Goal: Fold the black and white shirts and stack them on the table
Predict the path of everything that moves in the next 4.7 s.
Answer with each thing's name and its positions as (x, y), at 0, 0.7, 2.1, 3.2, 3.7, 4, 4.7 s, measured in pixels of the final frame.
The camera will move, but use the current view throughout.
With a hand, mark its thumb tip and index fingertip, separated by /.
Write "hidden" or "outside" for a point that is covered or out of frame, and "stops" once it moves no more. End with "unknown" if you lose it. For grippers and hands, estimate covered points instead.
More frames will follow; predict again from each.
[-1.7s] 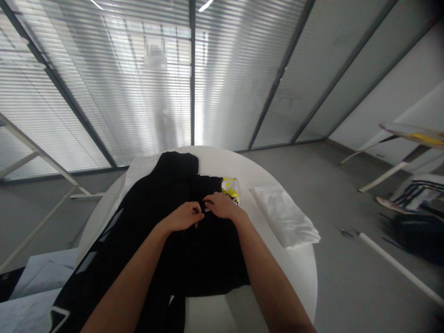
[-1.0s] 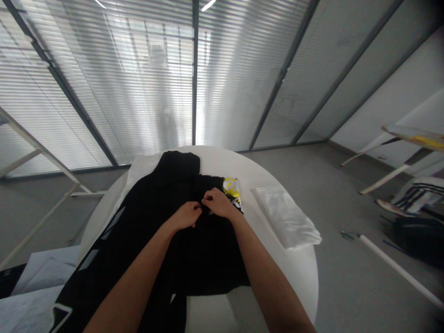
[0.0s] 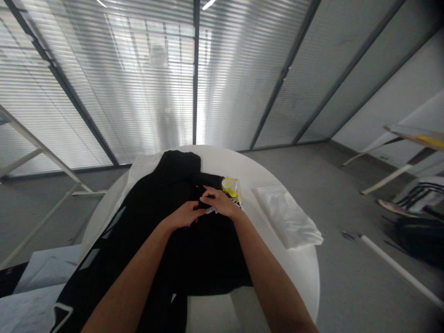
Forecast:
left hand: (207, 211)/(204, 213) (200, 224)/(187, 234) (193, 248)/(186, 249) (193, 244)/(184, 248) (202, 225)/(190, 234) (202, 219)/(193, 229) (194, 210)/(195, 210)
right hand: (202, 198)/(202, 202) (198, 204)/(196, 205) (228, 197)/(229, 201) unknown

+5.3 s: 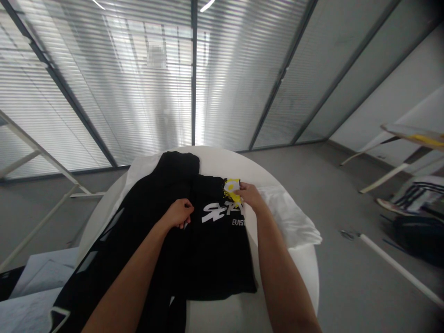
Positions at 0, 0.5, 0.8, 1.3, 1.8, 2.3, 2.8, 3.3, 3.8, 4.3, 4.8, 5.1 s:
black shirt with white and yellow graphic: (218, 233) (217, 233) (218, 233) (218, 232) (218, 231) (217, 230) (217, 230) (217, 220) (219, 208) stops
left hand: (193, 209)/(193, 210) (193, 207)/(193, 210) (193, 207)/(194, 210) (194, 206)/(193, 207) (189, 192)/(194, 200) (198, 202)/(194, 198) (196, 204)/(190, 211) (197, 199)/(197, 190) (203, 210)/(201, 212) (204, 211)/(201, 216) (199, 213)/(201, 199) (195, 216)/(205, 204)
right hand: (235, 193)/(231, 187) (234, 193)/(232, 190) (234, 195)/(236, 190) (234, 197)/(236, 190) (241, 199)/(237, 194) (235, 198)/(230, 187) (234, 205)/(227, 193) (232, 194)/(233, 183) (239, 185)/(243, 179) (240, 186)/(240, 181) (231, 202)/(233, 204) (228, 210)/(229, 212)

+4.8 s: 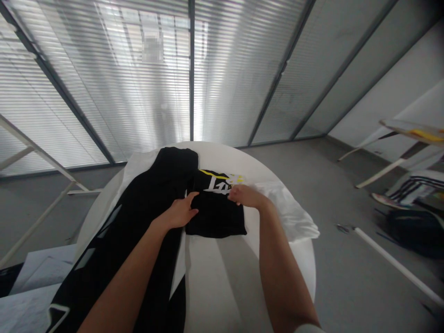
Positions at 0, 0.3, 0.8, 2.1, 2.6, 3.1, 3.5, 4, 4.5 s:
left hand: (197, 209)/(200, 195) (193, 211)/(203, 200) (208, 231)/(213, 218) (207, 224)/(205, 224) (196, 224)/(200, 221) (193, 229)/(199, 228) (192, 236)/(198, 236) (202, 219)/(201, 206) (197, 231)/(205, 212)
right hand: (230, 198)/(232, 199) (227, 206)/(228, 207) (226, 210)/(232, 219) (244, 220)/(243, 218) (242, 226)/(240, 219) (249, 232)/(243, 226) (250, 245)/(247, 240) (250, 241)/(244, 236) (239, 211)/(241, 215)

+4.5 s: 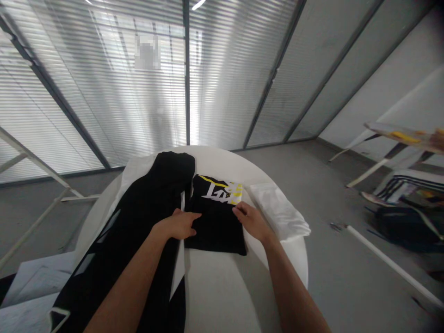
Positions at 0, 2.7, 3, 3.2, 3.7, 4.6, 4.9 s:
black shirt with white and yellow graphic: (216, 214) (220, 230) (219, 230) (220, 232) (220, 232) (221, 226) (219, 225)
left hand: (196, 233)/(203, 214) (190, 226)/(197, 202) (195, 215)/(197, 206) (209, 210)/(210, 200) (216, 219)/(212, 205) (207, 206)/(210, 195) (211, 214)/(212, 202)
right hand: (235, 212)/(237, 216) (246, 212)/(241, 215) (245, 215)/(246, 222) (246, 208)/(245, 215) (227, 211)/(228, 215) (231, 205)/(231, 197) (219, 214)/(219, 203)

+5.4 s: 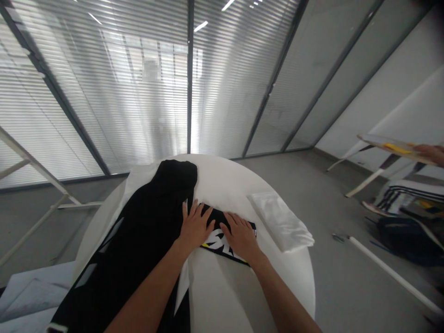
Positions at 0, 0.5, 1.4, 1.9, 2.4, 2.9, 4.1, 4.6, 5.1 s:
black shirt with white and yellow graphic: (220, 234) (223, 245) (228, 256) (288, 221) (282, 221) stops
black Nike shirt: (136, 245) (136, 245) (136, 245) (136, 245) (136, 245) (136, 245) (136, 245) (136, 245) (139, 254)
left hand: (213, 220)/(213, 208) (187, 211)/(189, 201) (188, 211)/(189, 202) (188, 211)/(189, 202) (187, 211)/(189, 202) (188, 211)/(189, 201) (188, 213)/(190, 204) (139, 223)/(134, 220) unknown
right hand: (223, 224)/(224, 213) (217, 226)/(224, 209) (220, 238)/(215, 227) (283, 205)/(276, 200) (278, 204)/(276, 195) (232, 206)/(231, 194) (214, 219)/(216, 205) stops

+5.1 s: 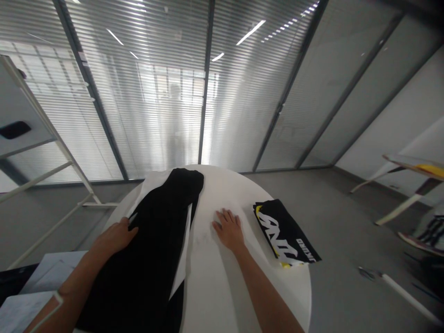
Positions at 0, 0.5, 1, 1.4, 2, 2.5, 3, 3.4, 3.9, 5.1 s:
black Nike shirt: (147, 246) (149, 251) (149, 247) (168, 252) (171, 252) (179, 249) (194, 252) (192, 250) (189, 247) (197, 247)
right hand: (215, 223)/(218, 212) (215, 223)/(218, 213) (222, 223)/(219, 217) (244, 220)/(236, 217) (234, 228)/(231, 221) (242, 228)/(240, 225) (245, 227)/(246, 219) (212, 205)/(211, 197) (198, 197)/(200, 192) (223, 200)/(225, 195)

